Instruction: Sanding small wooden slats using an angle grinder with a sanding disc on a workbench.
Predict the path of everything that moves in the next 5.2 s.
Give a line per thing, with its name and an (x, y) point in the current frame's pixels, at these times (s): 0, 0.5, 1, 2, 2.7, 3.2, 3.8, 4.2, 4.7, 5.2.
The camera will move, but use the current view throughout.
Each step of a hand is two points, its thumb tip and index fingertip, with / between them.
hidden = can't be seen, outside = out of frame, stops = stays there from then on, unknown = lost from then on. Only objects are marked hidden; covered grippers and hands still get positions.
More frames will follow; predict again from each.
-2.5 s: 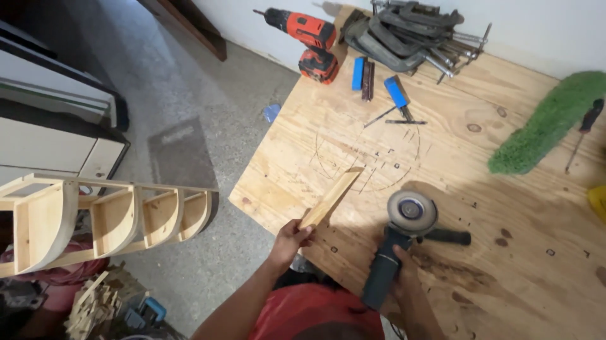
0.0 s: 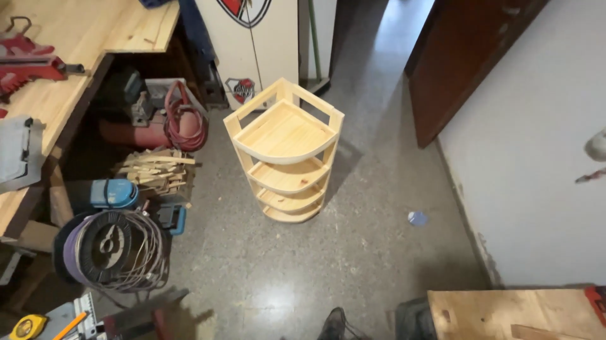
small pine slat: (256, 101) (256, 101) (261, 93) (260, 93) (251, 87) (253, 93) (253, 90) (256, 96) (256, 94) (365, 142)
small pine slat: (312, 98) (312, 98) (312, 98) (306, 101) (306, 95) (306, 103) (307, 103) (308, 103) (333, 77) (394, 148)

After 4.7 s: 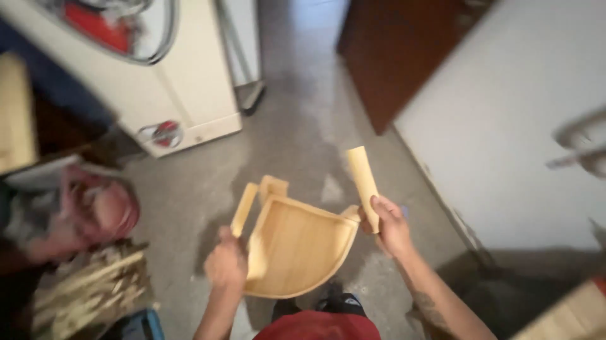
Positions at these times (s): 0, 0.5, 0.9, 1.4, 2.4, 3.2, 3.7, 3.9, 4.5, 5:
small pine slat: (243, 211) (457, 297) outside outside outside stops
small pine slat: (365, 187) (520, 324) outside outside outside outside outside outside outside outside
left hand: (236, 235)/(230, 237) (447, 315)/(439, 311) outside outside outside outside outside outside outside outside
right hand: (374, 198)/(365, 209) outside/(487, 318) outside outside outside outside outside outside outside outside

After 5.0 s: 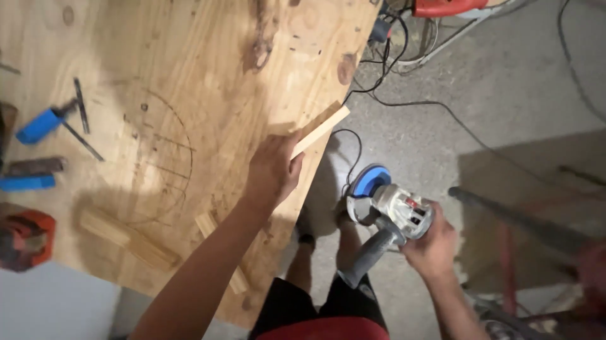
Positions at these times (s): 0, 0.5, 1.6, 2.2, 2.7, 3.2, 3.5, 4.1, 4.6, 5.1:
angle grinder with sanding disc: (402, 212) (366, 180) (372, 162) (412, 128) (407, 130) (417, 116) (373, 153) (507, 140) (455, 223) (358, 168)
small pine slat: (317, 133) (306, 138) (309, 140) (313, 140) (310, 140) (310, 141) (302, 151) (285, 133) (309, 139) (305, 142)
left hand: (301, 155)/(300, 133) (284, 162)/(278, 153) (288, 164)/(282, 161) (288, 166)/(281, 161) (288, 165)/(281, 161) (289, 165)/(283, 158) (291, 167)/(284, 159) (307, 178)/(281, 160) (271, 133)/(279, 124) (291, 155)/(285, 151)
right hand: (399, 235)/(417, 209) (388, 188)/(384, 161) (402, 167)/(396, 146) (421, 156)/(429, 125) (421, 148)/(427, 121) (432, 143)/(442, 112) (397, 160)/(393, 135) (505, 178)/(524, 142) (449, 247)/(485, 219) (376, 184)/(380, 157)

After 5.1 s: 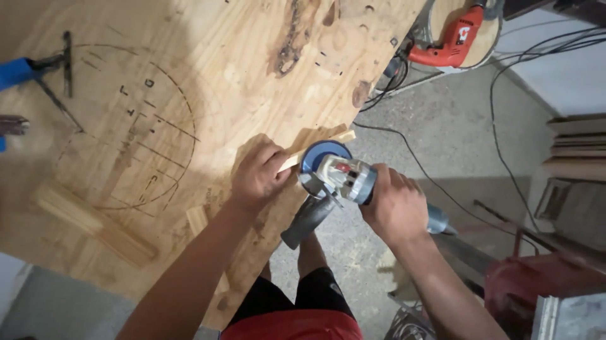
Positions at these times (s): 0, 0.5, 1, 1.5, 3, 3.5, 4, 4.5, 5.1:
angle grinder with sanding disc: (358, 182) (360, 181) (370, 173) (385, 164) (370, 188) (377, 148) (381, 139) (382, 141) (430, 129)
small pine slat: (312, 151) (312, 147) (307, 153) (313, 151) (294, 148) (294, 152) (294, 151) (295, 152) (300, 152)
left hand: (294, 161)/(289, 155) (296, 162)/(289, 154) (298, 161)/(289, 155) (295, 163)/(288, 156) (275, 176)/(255, 156) (278, 177)/(264, 166) stops
right hand: (369, 199)/(378, 176) (374, 195)/(381, 173) (379, 192)/(387, 171) (391, 186)/(403, 160) (376, 206)/(386, 182) (378, 173)/(390, 151) (386, 166)/(395, 140) (388, 163)/(396, 138) (431, 151)/(452, 126)

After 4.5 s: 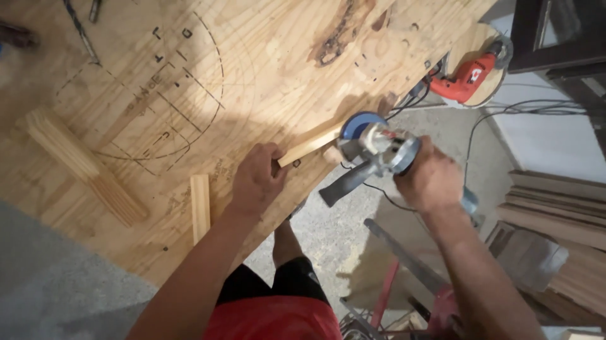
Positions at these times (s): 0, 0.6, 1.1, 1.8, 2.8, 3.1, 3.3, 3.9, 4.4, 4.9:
angle grinder with sanding disc: (400, 153) (443, 152) (414, 251) (366, 199) (391, 162) (366, 174) (386, 165) (452, 176) (388, 269) (376, 280)
small pine slat: (314, 144) (319, 145) (288, 128) (323, 151) (313, 153) (307, 156) (315, 153) (323, 149) (322, 163) (318, 168)
left hand: (290, 167)/(280, 152) (289, 167)/(281, 153) (260, 126)/(283, 103) (302, 168)/(295, 155) (296, 168)/(286, 162) (296, 170)/(285, 161) (296, 170)/(287, 160) (302, 170)/(292, 153) (291, 153)/(302, 146) (304, 137)/(322, 142)
right hand: (400, 175)/(414, 154) (439, 173)/(463, 155) (405, 274)/(431, 255) (369, 220)/(385, 198) (392, 185)/(408, 164) (380, 192)/(387, 171) (395, 188)/(407, 168) (437, 199)/(463, 182) (374, 282)/(392, 267) (361, 301)/(377, 285)

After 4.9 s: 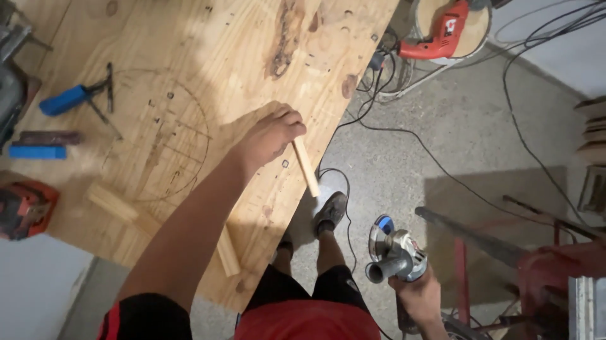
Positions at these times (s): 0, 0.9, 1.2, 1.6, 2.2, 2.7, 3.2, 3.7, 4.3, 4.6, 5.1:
angle grinder with sanding disc: (405, 258) (388, 232) (385, 190) (378, 164) (364, 183) (340, 241) (366, 161) (321, 253) (378, 250) (378, 224) (378, 158)
small pine slat: (305, 162) (314, 162) (323, 158) (324, 155) (324, 154) (325, 154) (324, 154) (326, 155) (332, 126) (329, 137) (328, 143)
left hand: (284, 140)/(300, 139) (300, 171)/(314, 139) (311, 165)/(327, 144) (317, 169)/(329, 141) (319, 166)/(330, 140) (316, 166)/(329, 140) (321, 164)/(330, 140) (322, 165)/(331, 139) (331, 150)/(330, 149) (326, 145)/(333, 124) (320, 157)/(335, 131)
right hand: (393, 280)/(410, 263) (378, 245)/(396, 227) (376, 204)/(391, 187) (373, 175)/(383, 157) (364, 192)/(370, 172) (335, 244)/(345, 233) (344, 184)/(356, 173) (316, 256)/(336, 229) (367, 259)/(378, 249) (369, 231)/(381, 223) (374, 163)/(383, 153)

